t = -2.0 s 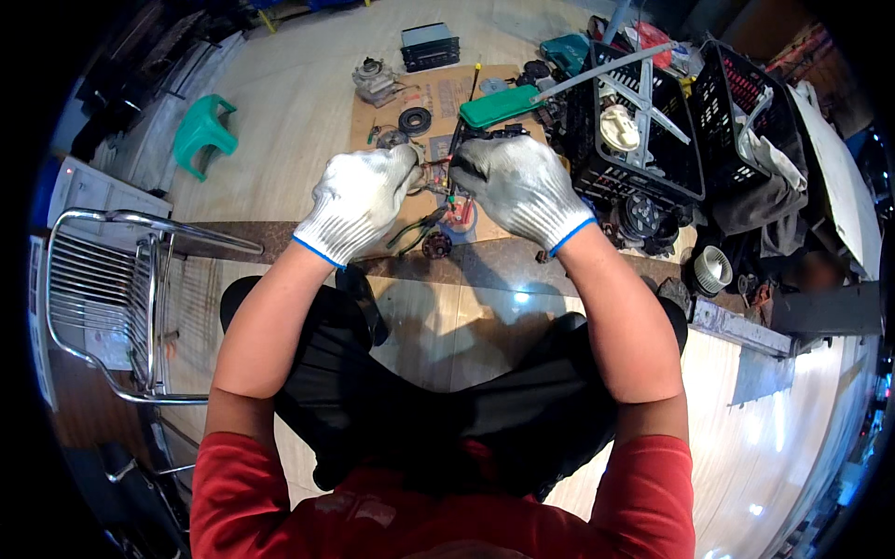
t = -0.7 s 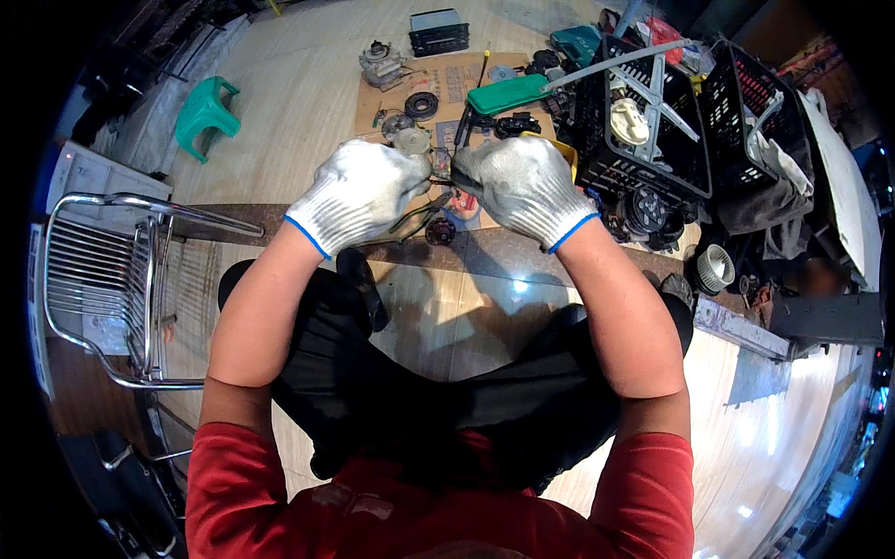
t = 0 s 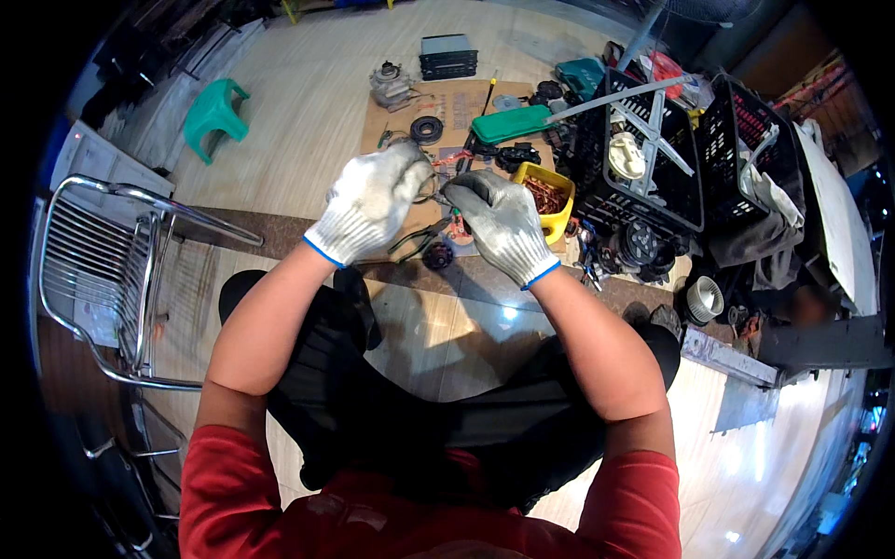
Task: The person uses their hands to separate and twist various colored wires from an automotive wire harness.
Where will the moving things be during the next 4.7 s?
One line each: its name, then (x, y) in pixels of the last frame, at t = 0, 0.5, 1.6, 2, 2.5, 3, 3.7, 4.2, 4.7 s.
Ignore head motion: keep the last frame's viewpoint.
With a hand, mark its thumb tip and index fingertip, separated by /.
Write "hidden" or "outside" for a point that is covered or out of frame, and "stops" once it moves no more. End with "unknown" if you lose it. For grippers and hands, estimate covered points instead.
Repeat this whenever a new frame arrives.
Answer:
small wire harness with copper-red wires: (438, 176) (446, 196) (438, 180) (441, 212) (437, 182) (440, 215) (438, 188) (440, 200) (446, 193)
left hand: (425, 166)/(417, 165) (427, 192)/(424, 193) (421, 171)/(418, 174) (427, 218)/(417, 209) (422, 172)/(412, 171) (427, 214)/(421, 219) (421, 185)/(415, 178) (432, 202)/(422, 195) (443, 205)/(433, 185)
right hand: (454, 194)/(453, 191) (465, 195)/(460, 187) (455, 194)/(449, 192) (481, 198)/(476, 193) (455, 201)/(460, 194) (469, 206)/(462, 194) (486, 197)/(500, 147) (458, 206)/(450, 195) (469, 198)/(466, 190)

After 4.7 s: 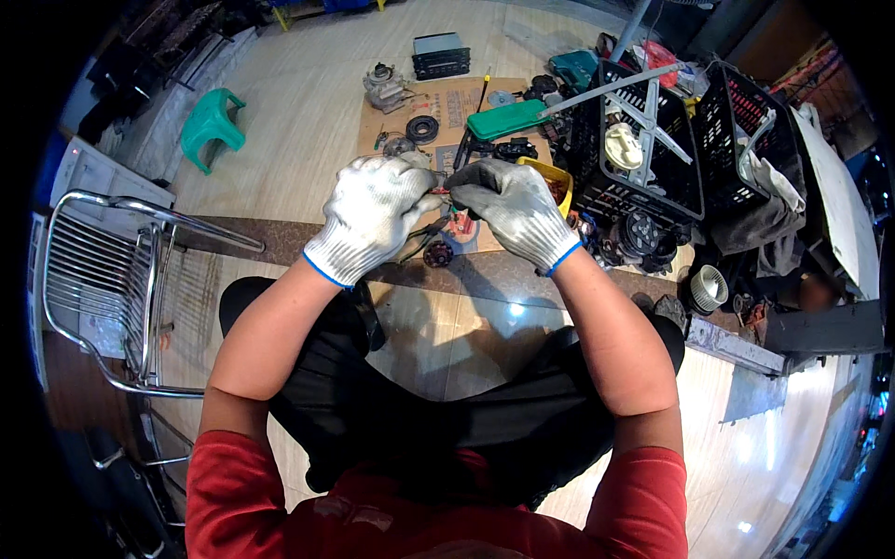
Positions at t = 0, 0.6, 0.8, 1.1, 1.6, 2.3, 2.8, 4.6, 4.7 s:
small wire harness with copper-red wires: (439, 190) (448, 194) (437, 178) (446, 180) (445, 179) (444, 176) (453, 192) (455, 204) (462, 202)
left hand: (437, 202)/(426, 182) (443, 203)/(437, 188) (419, 186)/(423, 168) (410, 195)/(431, 159) (429, 184)/(427, 167) (434, 179)/(431, 176) (442, 196)/(438, 189) (448, 204)/(446, 215) (449, 205)/(446, 217)
right hand: (463, 194)/(460, 187) (462, 201)/(469, 184) (500, 187)/(501, 151) (494, 169)/(487, 184) (463, 203)/(459, 198) (499, 180)/(510, 129) (481, 194)/(485, 170) (476, 215)/(485, 178) (476, 215)/(490, 186)

